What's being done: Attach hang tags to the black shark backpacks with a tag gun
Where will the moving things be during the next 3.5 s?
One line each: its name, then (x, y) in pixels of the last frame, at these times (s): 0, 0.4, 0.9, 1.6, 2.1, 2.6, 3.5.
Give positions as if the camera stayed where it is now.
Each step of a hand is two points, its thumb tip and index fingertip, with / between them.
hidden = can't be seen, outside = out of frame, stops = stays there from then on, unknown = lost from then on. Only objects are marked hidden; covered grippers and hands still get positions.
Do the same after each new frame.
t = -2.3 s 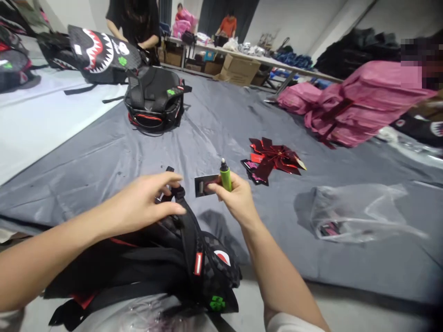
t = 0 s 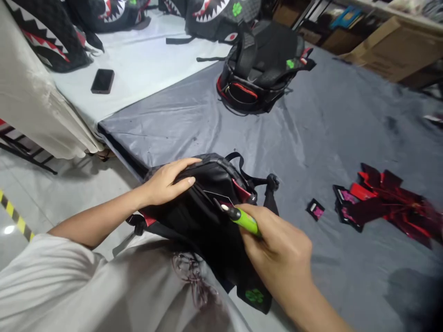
black checkered shark backpack: (208, 217) (201, 215) (200, 215) (202, 212) (205, 211) (208, 210) (238, 244)
green marker pen: (244, 219) (232, 204) (207, 197) (227, 196) (208, 192) (203, 184) (330, 228)
black and pink card: (220, 202) (210, 195) (197, 190) (203, 191) hidden hidden (277, 212)
left hand: (194, 181)/(202, 162) (188, 182)/(199, 163) (187, 175)/(197, 161) (186, 177)/(196, 162) (191, 181)/(202, 166) (190, 175)/(200, 163) (267, 203)/(259, 200)
right hand: (248, 216)/(233, 209) (234, 209)/(220, 204) (218, 200)/(206, 191) (222, 201)/(211, 192) (215, 201)/(211, 205) (209, 194)/(208, 194) (277, 214)/(278, 221)

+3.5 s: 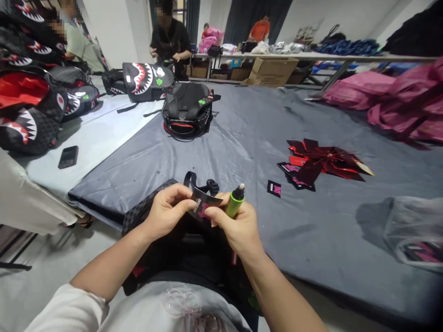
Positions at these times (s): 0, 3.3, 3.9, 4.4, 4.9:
black checkered shark backpack: (187, 244) (202, 169) (217, 165) (231, 162) (239, 153)
green marker pen: (235, 202) (294, 183) (335, 158) (319, 189) (351, 200)
bundle of red hang tags: (325, 160) (325, 160) (326, 159) (312, 188) (321, 191)
left hand: (196, 202)/(192, 202) (194, 159)/(183, 143) unknown
right hand: (203, 207)/(209, 212) (283, 180)/(276, 179) (335, 162)/(335, 154) (328, 192)/(318, 183) (359, 204)/(357, 203)

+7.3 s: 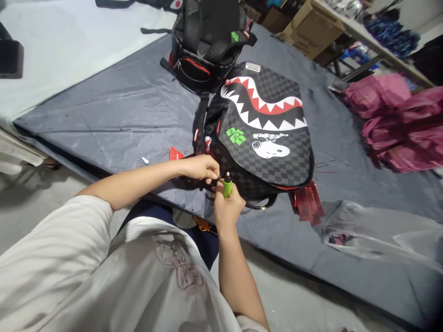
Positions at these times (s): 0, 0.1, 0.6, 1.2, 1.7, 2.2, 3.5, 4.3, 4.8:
green marker pen: (227, 186) (231, 189) (251, 201) (250, 192) (243, 185) (243, 180) (221, 183) (205, 179) (213, 179)
red and yellow hang tag: (177, 157) (177, 157) (195, 182) (194, 187) (204, 193) (196, 192) (186, 192) stops
left hand: (216, 179)/(215, 182) (215, 178)/(214, 181) (196, 205)/(210, 186) (207, 175)/(209, 173) (216, 182)/(221, 178) (213, 181)/(212, 182) (208, 180)/(206, 185) (196, 180)/(198, 184) (199, 178)/(196, 182)
right hand: (219, 185)/(218, 182) (223, 184)/(220, 184) (237, 187)/(235, 187) (233, 178)/(231, 181) (224, 178)/(221, 178) (223, 176)/(221, 179) (219, 185)/(211, 185) (212, 185)/(204, 180) (213, 183)/(208, 181)

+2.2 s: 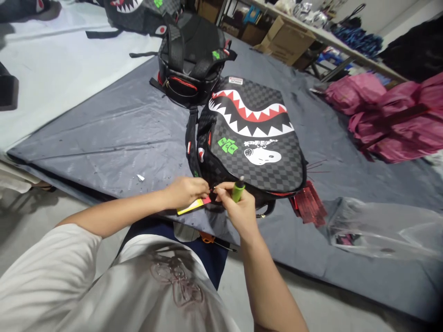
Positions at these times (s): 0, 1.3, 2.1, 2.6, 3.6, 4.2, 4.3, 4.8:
green marker pen: (238, 191) (217, 195) (201, 192) (209, 191) (219, 188) stops
red and yellow hang tag: (194, 206) (184, 207) (183, 210) (186, 208) (192, 205) stops
left hand: (209, 194)/(208, 195) (205, 192)/(203, 198) (192, 194)/(195, 197) (196, 191)/(193, 195) (201, 191)/(198, 192) (202, 192)/(199, 192) (204, 193)/(202, 194) (202, 191)/(198, 196)
right hand: (219, 189)/(217, 191) (215, 197)/(207, 197) (209, 197)/(201, 193) (210, 196)/(204, 194) (211, 193)/(215, 194) (211, 191)/(216, 194) (211, 191)/(217, 195) (210, 189)/(213, 193)

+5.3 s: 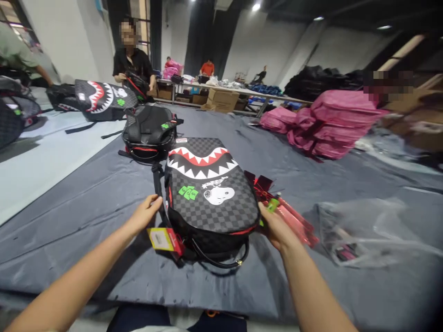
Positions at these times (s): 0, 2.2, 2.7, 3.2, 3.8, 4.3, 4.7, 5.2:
black checkered shark backpack: (208, 194) (317, 177) stops
black checkered shark backpack: hidden (194, 178) (179, 262) (239, 288) outside (191, 325) (189, 275) (180, 269)
green marker pen: (271, 207) (262, 206) (231, 257) outside outside outside (287, 302) (279, 286)
left hand: (160, 199)/(160, 196) (173, 174)/(173, 161) (128, 317)/(138, 257) outside outside (233, 310)/(245, 290) (240, 299)/(223, 270) (218, 261)/(219, 242)
right hand: (258, 202)/(253, 209) (246, 208)/(242, 200) (218, 252)/(212, 237) outside outside (304, 323)/(292, 290) (261, 276)/(264, 266) (270, 282)/(275, 251)

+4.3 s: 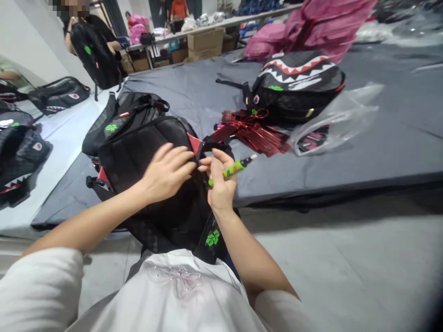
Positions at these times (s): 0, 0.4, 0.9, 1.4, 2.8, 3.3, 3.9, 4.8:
black checkered shark backpack: (156, 184) (164, 177) (158, 176) (156, 175) (155, 170) (154, 170) (154, 170) (161, 183)
green marker pen: (230, 171) (225, 169) (216, 160) (216, 167) (215, 177) (215, 175) (216, 175) hidden
left hand: (186, 178)/(192, 166) (201, 181)/(191, 172) (183, 165)/(183, 155) (189, 177)/(190, 172) (188, 182)/(192, 179) (188, 179)/(190, 180) (187, 180)/(191, 180) (183, 176)/(179, 181)
right hand: (216, 162)/(216, 153) (208, 161)/(212, 157) (209, 158)/(217, 144) (206, 168)/(210, 162) (196, 171)/(199, 180) stops

